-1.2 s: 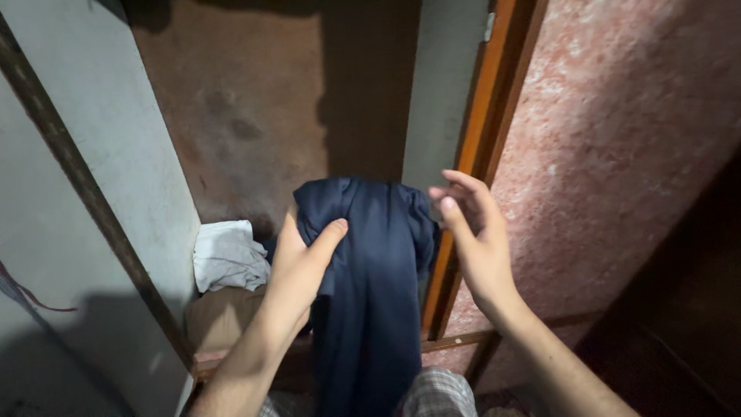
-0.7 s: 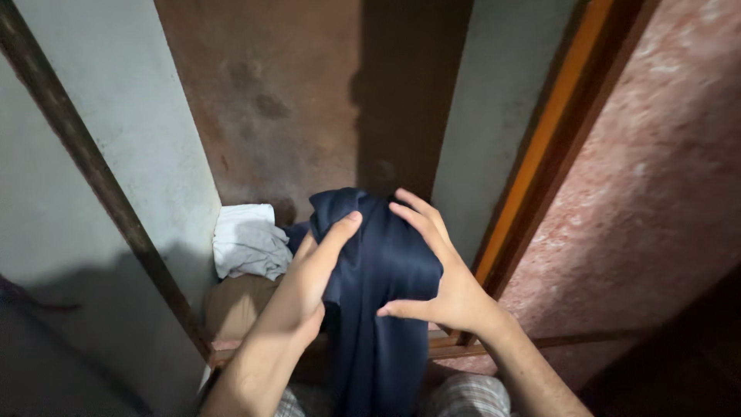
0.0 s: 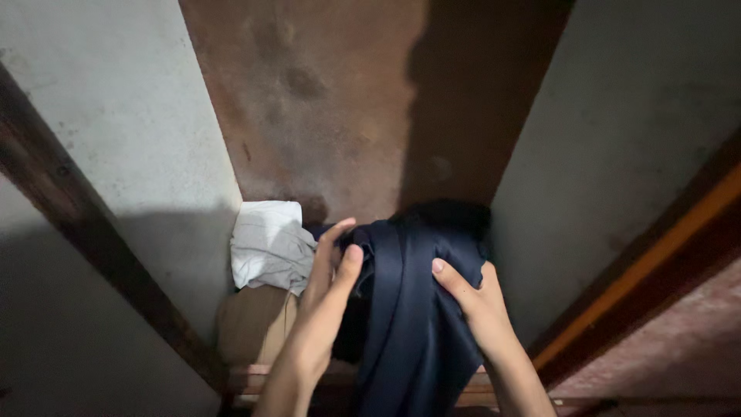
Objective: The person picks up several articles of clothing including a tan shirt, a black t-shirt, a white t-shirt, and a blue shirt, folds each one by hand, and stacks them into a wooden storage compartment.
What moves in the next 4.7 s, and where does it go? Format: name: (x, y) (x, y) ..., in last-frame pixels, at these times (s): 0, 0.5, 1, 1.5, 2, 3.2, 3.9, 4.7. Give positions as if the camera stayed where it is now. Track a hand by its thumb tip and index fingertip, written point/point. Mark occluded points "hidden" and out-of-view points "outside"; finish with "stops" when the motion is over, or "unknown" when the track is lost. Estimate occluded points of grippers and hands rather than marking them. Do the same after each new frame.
navy blue garment: (413, 307) (383, 309) (356, 295) (388, 300) (398, 310) (363, 263) (385, 264) (349, 247)
left hand: (353, 251)/(353, 232) (363, 272)/(352, 244) (327, 246)/(329, 247) (326, 242)/(347, 224) (387, 282)/(375, 249) (348, 264)/(353, 266) (371, 274)/(365, 274) (342, 260)/(340, 256)
right hand: (441, 265)/(438, 262) (418, 253)/(412, 262) (369, 326)/(370, 242) (407, 259)/(412, 244) (424, 247)/(416, 262) (419, 257)/(413, 255) (405, 262)/(402, 255) (369, 256)/(380, 231)

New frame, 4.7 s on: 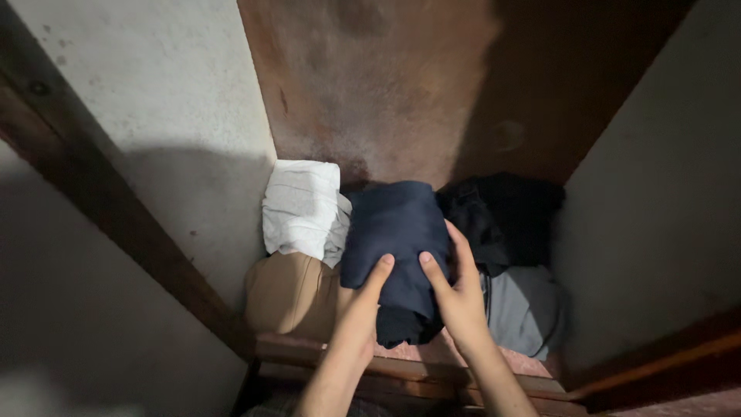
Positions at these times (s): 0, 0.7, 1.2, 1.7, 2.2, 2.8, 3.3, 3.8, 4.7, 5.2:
navy blue garment: (396, 243) (375, 216) (378, 225) (378, 225) (378, 225) (378, 225) (378, 225) (378, 225) hidden hidden
left hand: (387, 259)/(381, 251) (368, 231)/(355, 222) (376, 260)/(341, 220) (401, 261)/(379, 222) (410, 265)/(381, 225) (347, 256)/(361, 242) (416, 323)/(453, 274) outside outside outside
right hand: (421, 257)/(435, 226) (382, 279)/(386, 234) (381, 283)/(378, 243) (388, 284)/(403, 243) (393, 288)/(403, 245) (543, 267)/(510, 231) outside/(692, 328) outside outside outside

